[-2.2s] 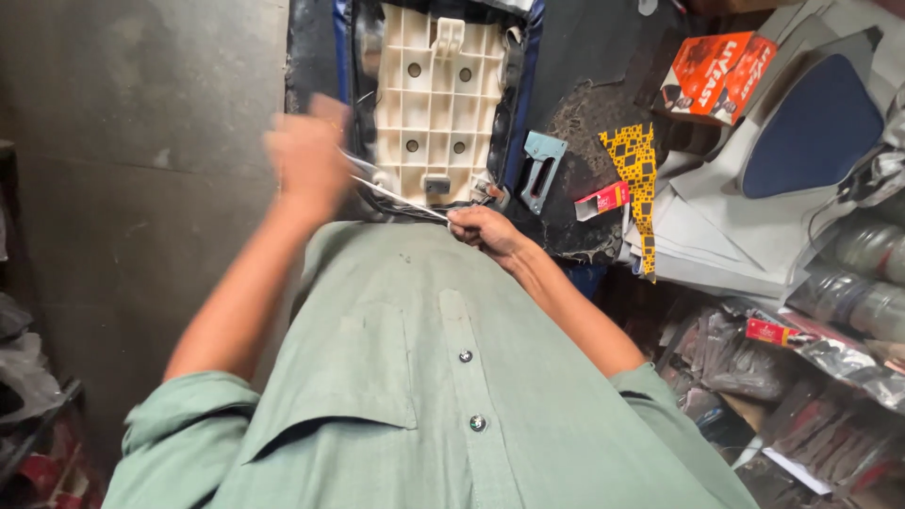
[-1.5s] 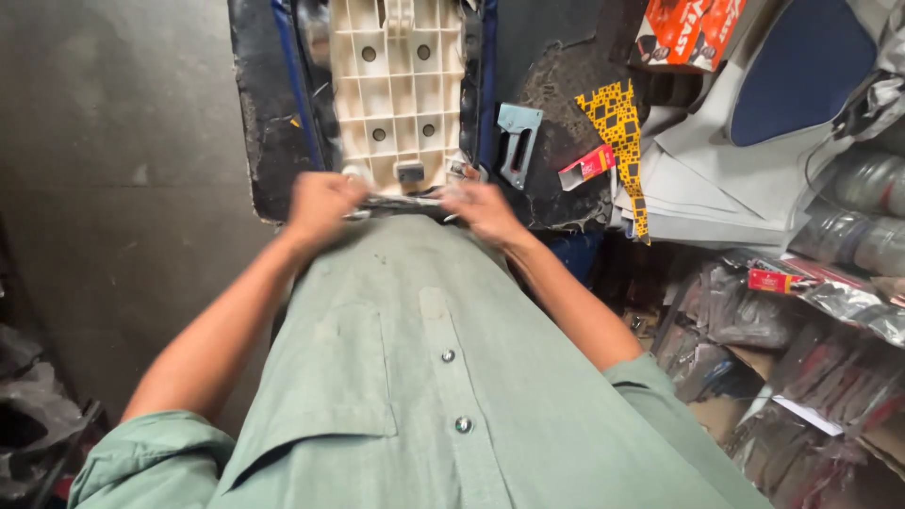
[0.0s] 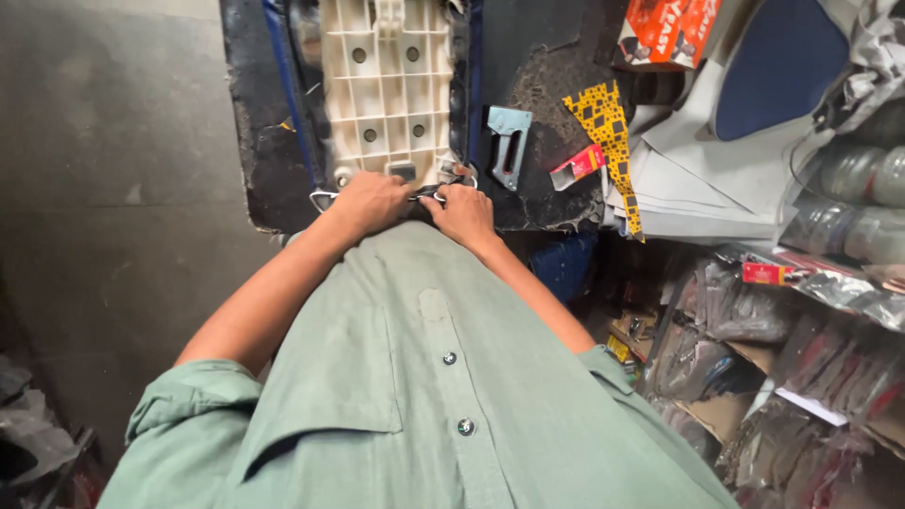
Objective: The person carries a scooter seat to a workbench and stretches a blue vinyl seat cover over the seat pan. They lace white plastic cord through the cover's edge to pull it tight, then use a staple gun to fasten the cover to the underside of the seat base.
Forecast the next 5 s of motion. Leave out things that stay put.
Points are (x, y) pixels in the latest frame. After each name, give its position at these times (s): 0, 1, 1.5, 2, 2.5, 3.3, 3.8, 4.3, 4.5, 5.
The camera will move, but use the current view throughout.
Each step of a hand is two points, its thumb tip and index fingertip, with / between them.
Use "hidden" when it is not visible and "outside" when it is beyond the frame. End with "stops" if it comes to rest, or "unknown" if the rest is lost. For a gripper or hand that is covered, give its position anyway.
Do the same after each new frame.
white plastic cord: (431, 195) (443, 193) (436, 199) (419, 213) (415, 209) (425, 203) (430, 192) (420, 198) (419, 197) (404, 205)
left hand: (402, 204)/(402, 194) (417, 213)/(409, 207) (420, 192)/(423, 201) (410, 189)/(412, 169) (394, 227)/(427, 172) (414, 203)/(425, 170) (417, 186)/(420, 162) (415, 196)/(412, 190) (418, 196)/(411, 190) (394, 198)/(389, 216)
right hand: (424, 200)/(439, 201) (441, 199)/(457, 201) (428, 205)/(427, 206) (429, 202)/(426, 216) (417, 209)/(412, 217) (424, 206)/(426, 209) (426, 204)/(427, 212) stops

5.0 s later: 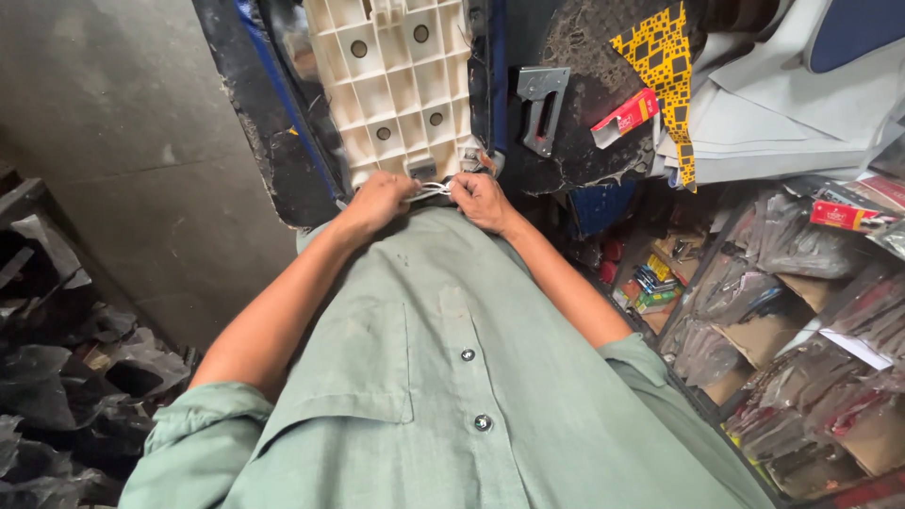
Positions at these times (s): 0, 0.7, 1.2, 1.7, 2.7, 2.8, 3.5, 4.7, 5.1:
white plastic cord: (431, 189) (409, 194) (480, 187) (552, 176) (444, 75) (429, 65) (373, 39) (440, 71) (477, 81)
white and blue utility knife: hidden hidden hidden hidden hidden hidden hidden (585, 164) (507, 178)
left hand: (420, 185)/(416, 205) (363, 187)/(340, 211) (385, 180)/(369, 188) (429, 206)/(426, 189) (435, 162)/(422, 157) (426, 152)/(410, 149) (393, 131)/(379, 126) (420, 144)/(415, 130) (455, 142)/(453, 127)
right hand: (451, 181)/(456, 199) (451, 197)/(475, 195) (579, 216)/(567, 222) (670, 221)/(649, 223) (562, 162)/(565, 158) (574, 195)/(575, 194) (837, 222)/(831, 232) (588, 197)/(575, 192) (518, 208)/(506, 218)

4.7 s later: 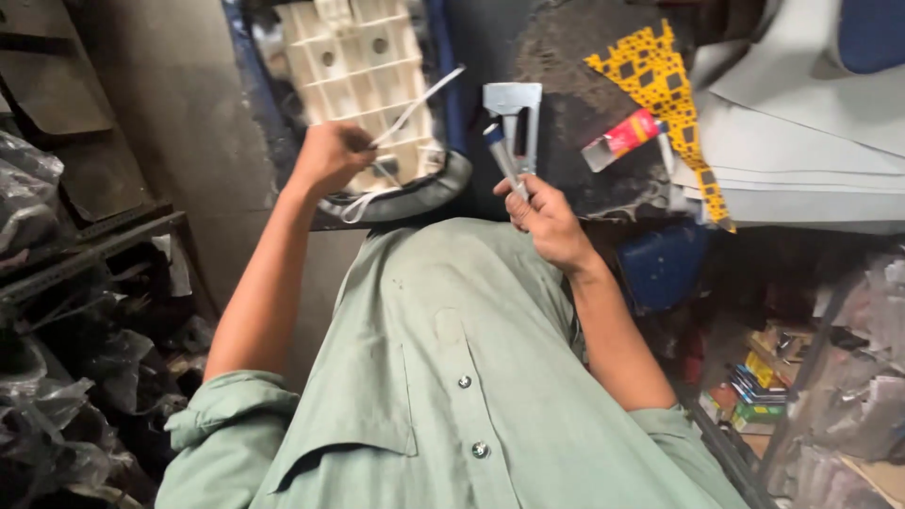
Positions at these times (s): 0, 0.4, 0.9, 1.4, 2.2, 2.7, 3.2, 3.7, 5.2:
white plastic cord: (414, 105) (436, 109) (440, 118) (440, 119) (452, 48) (559, 75) (571, 93) stops
white and blue utility knife: (505, 163) (455, 192) (437, 192) (417, 188) (494, 193) (560, 225) outside hidden hidden
left hand: (366, 152)/(366, 141) (389, 146)/(392, 135) (395, 139)/(400, 126) (402, 137)/(405, 123) (391, 12)/(383, 23) (558, 106)/(554, 90) (542, 126)/(550, 84) (485, 219)/(480, 209) (278, 136)/(297, 138)
right hand: (510, 198)/(500, 194) (466, 222)/(457, 234) (443, 205)/(438, 211) (430, 195)/(429, 200) (506, 212)/(494, 220) (569, 237)/(552, 239) outside outside (482, 84)/(494, 73)

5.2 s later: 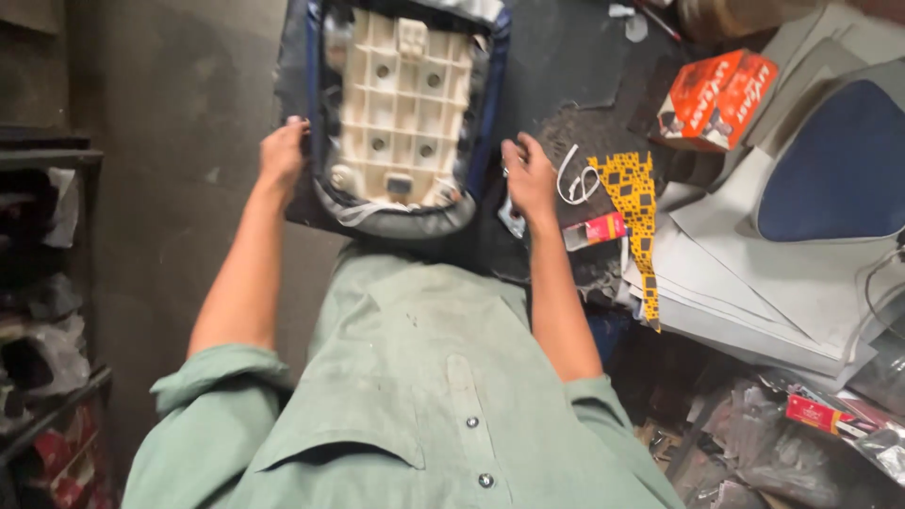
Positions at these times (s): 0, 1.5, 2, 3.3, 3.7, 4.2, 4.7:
scooter seat with blue vinyl cover: (404, 113) (401, 164) (402, 153) (424, 56) (418, 127) (433, 125) (412, 148)
metal staple gun with red handle: (512, 215) (512, 215) (512, 215) (512, 215) (512, 215) (512, 215) (432, 241)
left hand: (296, 122)/(311, 130) (392, 95)/(357, 38) (379, 98)/(355, 63) (352, 131)/(321, 31) (388, 230)/(386, 230) (404, 209)/(402, 210) (390, 209)/(383, 189)
right hand: (512, 150)/(521, 144) (429, 116)/(475, 78) (436, 57)/(450, 52) (389, 33)/(395, 11) (438, 275)/(444, 261) (497, 211)/(533, 205) (450, 292)/(449, 274)

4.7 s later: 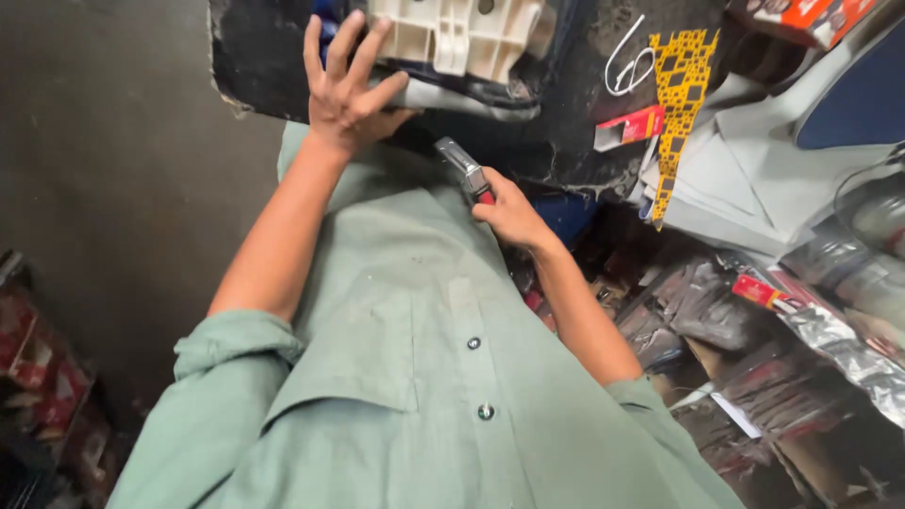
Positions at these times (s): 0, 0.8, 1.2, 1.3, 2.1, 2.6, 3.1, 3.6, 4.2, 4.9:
scooter seat with blue vinyl cover: (438, 35) outside outside outside outside outside outside outside outside outside
metal staple gun with red handle: (465, 171) (408, 116) (419, 105) (406, 114) (564, 125) (566, 125) (568, 126) (570, 126) (570, 126) (527, 170)
left hand: (402, 119)/(395, 94) (395, 99)/(404, 71) (385, 100)/(394, 28) (376, 80)/outside (433, 128)/(467, 63) (477, 143)/(515, 83) (543, 72)/(538, 54) (454, 103)/(457, 97) (462, 119)/(466, 106) (461, 113)/(478, 101)
right hand: (474, 220)/(468, 196) (429, 116)/(427, 126) (427, 108)/(432, 122) (423, 113)/(425, 119) (529, 149)/(567, 132) (538, 141)/(560, 117) (585, 72)/(602, 79) (487, 99)/(497, 105) (498, 101)/(507, 92) (523, 177)/(518, 178)

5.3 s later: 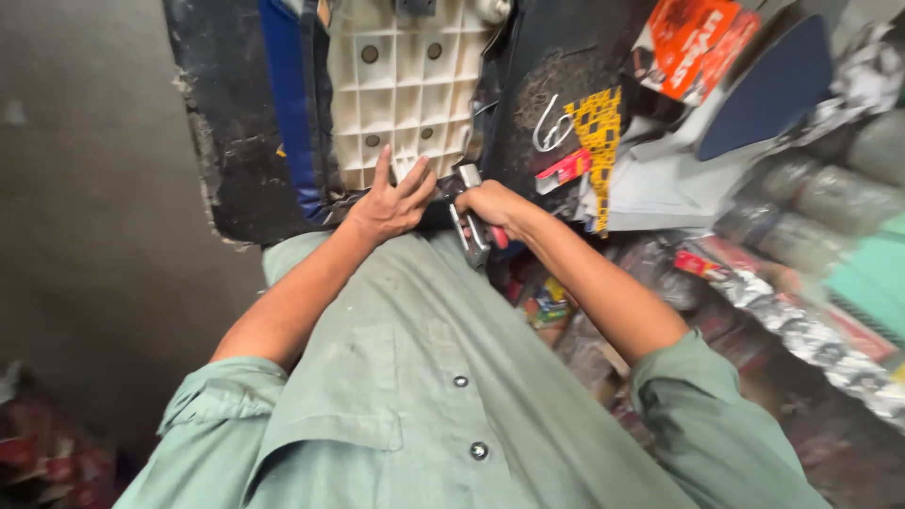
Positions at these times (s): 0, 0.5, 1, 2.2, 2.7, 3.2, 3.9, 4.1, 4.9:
scooter seat with blue vinyl cover: (396, 91) (389, 80) (384, 97) (388, 91) (387, 98) (389, 100) (381, 112) (358, 156) (343, 190)
metal staple gun with red handle: (471, 215) (460, 220) (442, 237) (429, 255) (415, 242) (425, 251) (527, 175) stops
left hand: (419, 204)/(422, 187) (410, 131)/(418, 102) (396, 188)/(380, 121) (384, 189)/(391, 115) (370, 230)/(387, 126) (381, 221)/(382, 134) (212, 167)/(283, 102) (276, 121)/(175, 48) (305, 94)/(248, 68)
right hand: (456, 205)/(457, 216) (459, 180)/(463, 182) (441, 234)/(437, 236) (428, 242)/(419, 240) (400, 238)/(401, 245) (421, 259)/(422, 255) (487, 93)/(456, 92) (540, 139)/(473, 128) (416, 106)/(441, 84)

